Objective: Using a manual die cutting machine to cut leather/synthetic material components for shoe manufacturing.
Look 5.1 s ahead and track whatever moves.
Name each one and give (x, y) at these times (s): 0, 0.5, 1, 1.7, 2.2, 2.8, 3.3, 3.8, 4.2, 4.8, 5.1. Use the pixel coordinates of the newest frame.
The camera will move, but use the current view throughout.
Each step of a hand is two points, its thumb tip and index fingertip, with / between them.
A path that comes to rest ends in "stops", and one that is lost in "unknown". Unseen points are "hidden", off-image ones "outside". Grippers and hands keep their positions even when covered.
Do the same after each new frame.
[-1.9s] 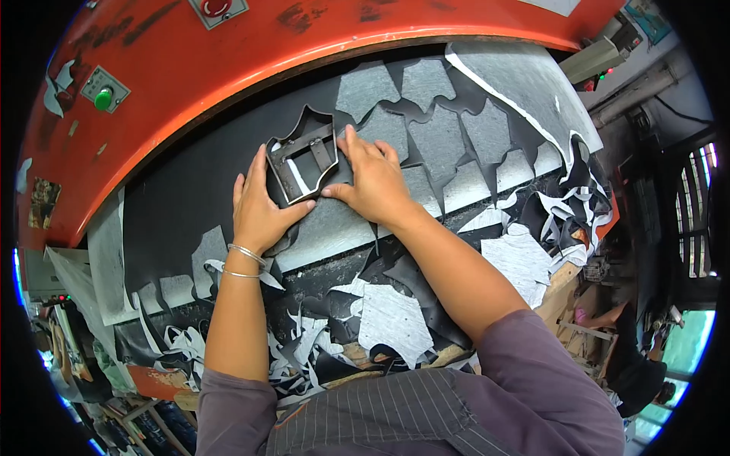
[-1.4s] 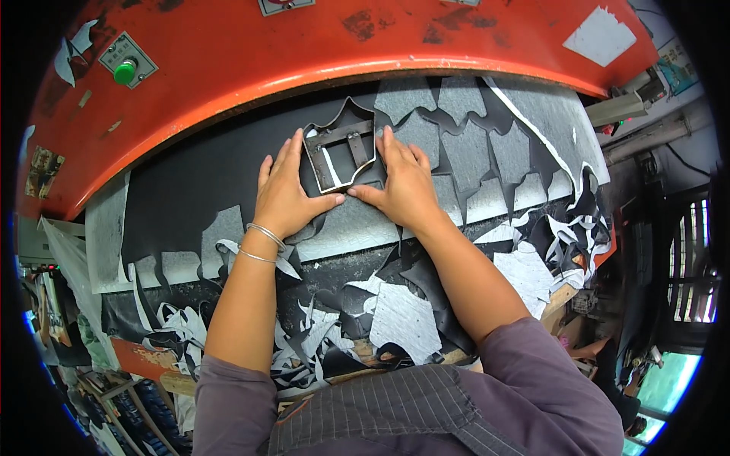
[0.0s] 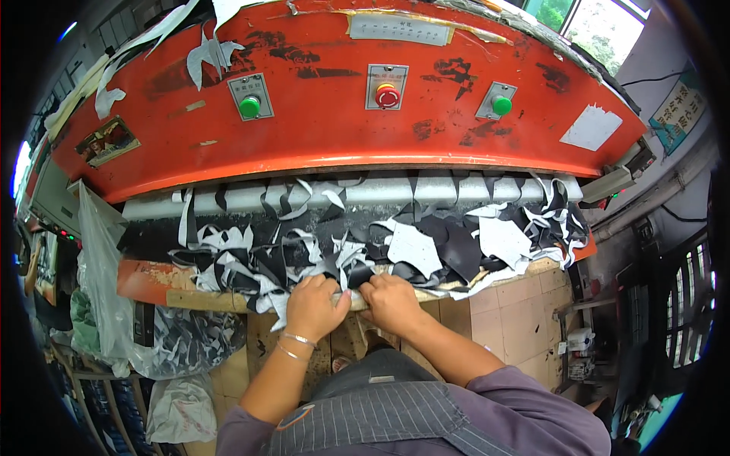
metal cutting die: hidden (383, 128) (415, 166) (379, 118) (383, 114) (380, 126) (380, 126) (380, 126) (380, 126) (371, 140) (390, 187)
sliding cutting table with wooden front edge: (354, 228) (355, 233) (355, 233) (355, 233) (355, 233) (355, 233) (355, 233) (359, 228) (349, 239) (352, 244) (352, 244)
large black leather sheet: (312, 137) (312, 137) (312, 137) (312, 137) (312, 137) (312, 137) (312, 137) (293, 164) (296, 158) (281, 157) (281, 157)
cut leather piece, pale backing: hidden hidden (406, 174) (399, 250) stops
left hand: (347, 295)/(334, 295) (352, 205)/(353, 195) (400, 198)/(400, 163) (365, 149)/(352, 125) (376, 132)/(358, 113) (366, 138)/(351, 115) (266, 85)/(259, 101) (349, 304)/(343, 296) (340, 303)/(337, 289) (354, 159)/(350, 158) (391, 202)/(379, 166)
right hand: (367, 313)/(368, 296) (352, 141)/(379, 138) (422, 162)/(408, 159) (379, 135)/(381, 123) (400, 127)/(406, 118) (396, 128)/(413, 119) (462, 85)/(468, 90) (356, 318)/(357, 301) (355, 261)/(357, 253) (377, 149)/(382, 148) (421, 202)/(402, 189)

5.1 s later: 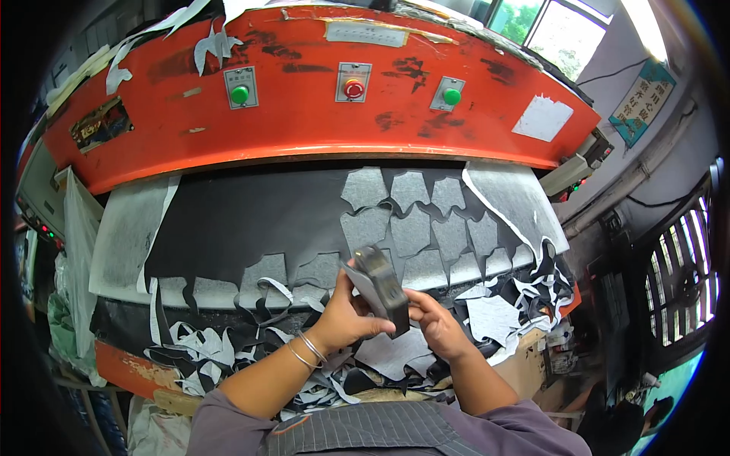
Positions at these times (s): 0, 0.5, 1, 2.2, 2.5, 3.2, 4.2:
metal cutting die: (383, 290) (367, 271) (307, 225) (314, 221) (312, 220) (309, 223) hidden
cut leather piece, pale backing: (365, 291) (323, 321) (325, 344) stops
left hand: (390, 325)/(368, 264) (307, 329)/(303, 332) (303, 271)/(276, 238) (292, 256)/(284, 242) (295, 270)/(283, 246) (296, 273)/(278, 251) (152, 218)/(157, 219)
right hand: (428, 329)/(398, 295) (365, 319)/(360, 284) (333, 248)/(311, 219) (330, 249)/(346, 202) (329, 246)/(346, 196) (326, 249)/(346, 202) (563, 143)/(586, 140)

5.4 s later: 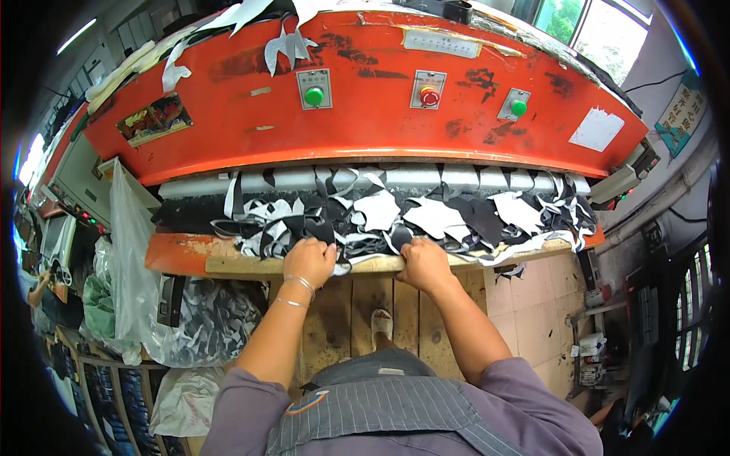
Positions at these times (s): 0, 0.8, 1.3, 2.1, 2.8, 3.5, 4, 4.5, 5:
metal cutting die: hidden (374, 132) (406, 136) (380, 109) (380, 110) (383, 111) hidden hidden hidden
sliding cutting table with wooden front edge: (376, 207) (373, 223) (373, 223) (373, 223) (373, 223) (373, 223) (373, 223) (377, 223) (366, 226)
large black leather sheet: (325, 138) (325, 138) (325, 138) (325, 138) (325, 138) (325, 138) (325, 138) (312, 162) (309, 144)
black cut leather piece: hidden hidden (388, 180) (365, 203) stops
left hand: (333, 248)/(323, 258) (358, 155)/(350, 145) (378, 172)/(374, 187) (367, 135)/(353, 113) (363, 129)/(350, 106) (374, 129)/(353, 106) (337, 59)/(335, 64) (353, 255)/(349, 255) (352, 257)/(345, 259)
right hand: (399, 277)/(410, 260) (367, 136)/(376, 139) (413, 140)/(408, 154) (390, 130)/(404, 103) (391, 125)/(404, 112) (395, 127)/(406, 113) (500, 46)/(519, 51) (376, 278)/(373, 252) (375, 272)/(377, 258)

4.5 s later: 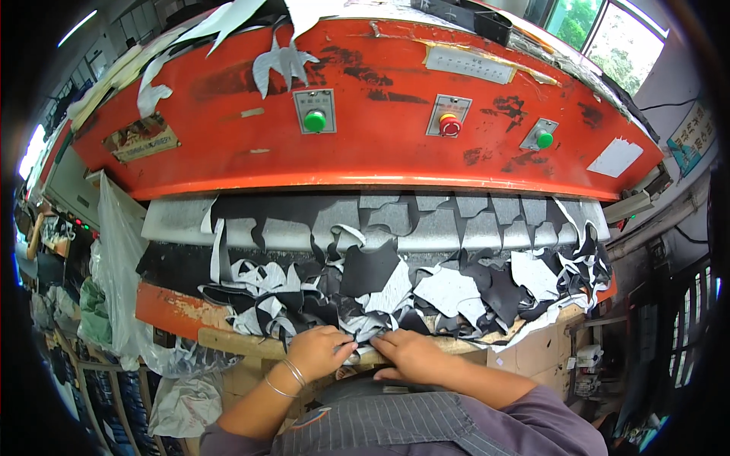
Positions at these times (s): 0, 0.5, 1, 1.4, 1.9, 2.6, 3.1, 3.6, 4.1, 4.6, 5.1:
metal cutting die: hidden hidden (390, 142) (362, 226) (347, 241) (333, 168) (337, 164) (335, 159) (331, 172) stops
sliding cutting table with wooden front edge: (376, 267) (363, 266) (364, 262) (364, 262) (364, 262) (364, 262) (364, 262) (364, 262) (364, 262) (364, 262) (359, 253)
large black leather sheet: (302, 210) (297, 195) (298, 160) (298, 160) (298, 160) (298, 160) (298, 160) (298, 160) (298, 160) (285, 187) (272, 214)
left hand: (353, 346)/(349, 343) (352, 348)/(345, 345) (372, 271)/(381, 258) (336, 202)/(375, 213) (336, 253)/(343, 236) (314, 257)/(301, 247) (332, 196)/(312, 174) (330, 191)/(310, 170) (317, 185)/(293, 161) (315, 223)/(300, 233) (297, 345)/(290, 348)
right hand: (377, 372)/(375, 344) (376, 362)/(378, 341) (365, 160)/(375, 155) (388, 264)/(391, 257) (356, 263)/(356, 259) (339, 191)/(337, 186) (349, 189)/(363, 170) (347, 186)/(359, 168) (406, 147)/(424, 129) (561, 179)/(578, 176) (340, 363)/(343, 349)

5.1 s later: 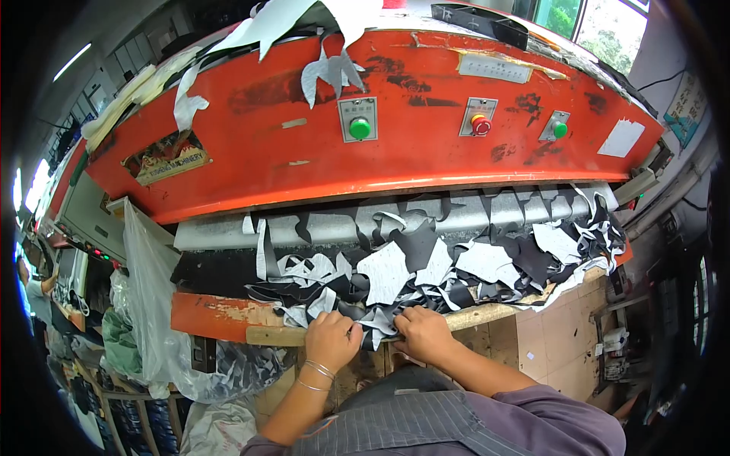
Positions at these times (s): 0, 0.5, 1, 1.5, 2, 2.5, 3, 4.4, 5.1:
metal cutting die: (371, 173) (371, 173) (384, 170) (382, 240) (373, 154) (376, 140) (376, 139) hidden (363, 150)
sliding cutting table with wooden front edge: (399, 249) (389, 260) (388, 266) (388, 266) (388, 266) (388, 266) (388, 266) (391, 257) (390, 274)
large black leather sheet: (325, 211) (312, 183) (316, 174) (316, 174) (316, 174) (316, 174) (316, 174) (312, 207) (310, 163)
cut leather piece, pale backing: hidden hidden (379, 189) (393, 233) (409, 281) (404, 266) stops
left hand: (358, 328)/(351, 333) (339, 281)/(340, 287) (363, 210)/(356, 195) (393, 264)/(390, 225) (384, 284)/(385, 272) (368, 169)/(350, 144) (366, 162)/(352, 145) (347, 334)/(336, 330) (332, 262)/(332, 256)
right hand: (399, 342)/(401, 327) (363, 221)/(383, 214) (388, 193)/(387, 181) (396, 246)/(396, 254) (379, 173)/(377, 170) (386, 162)/(403, 142) (388, 161)/(401, 142) (339, 253)/(340, 239) (375, 158)/(376, 158)

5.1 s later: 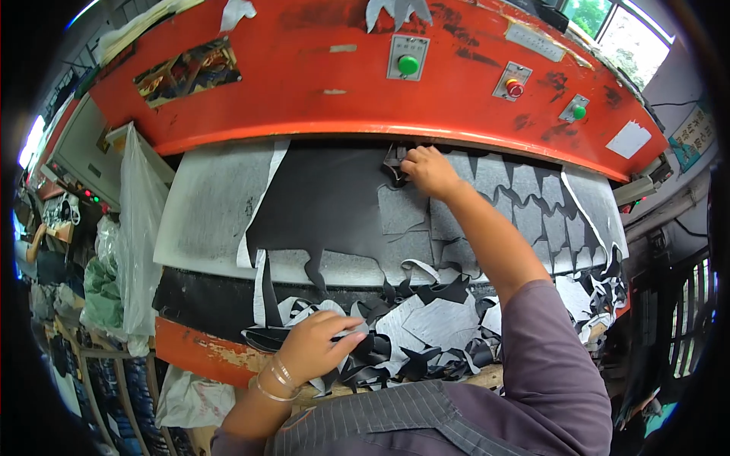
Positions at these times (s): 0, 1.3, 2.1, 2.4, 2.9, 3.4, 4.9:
metal cutting die: (398, 163) (357, 293) (343, 206) (354, 197) (355, 196) (372, 226) (343, 213)
left hand: (361, 338)/(358, 325) (316, 330)/(313, 318) (333, 249)/(310, 187) (340, 243)/(319, 183) (342, 246)/(318, 184) (379, 205)/(367, 166) (308, 334)/(310, 328)
right hand: (409, 174)/(408, 172) (348, 217)/(354, 219) (384, 215)/(395, 189) (380, 227)/(386, 191) (378, 229)/(383, 194) (584, 162)/(586, 155) (308, 239)/(343, 221)

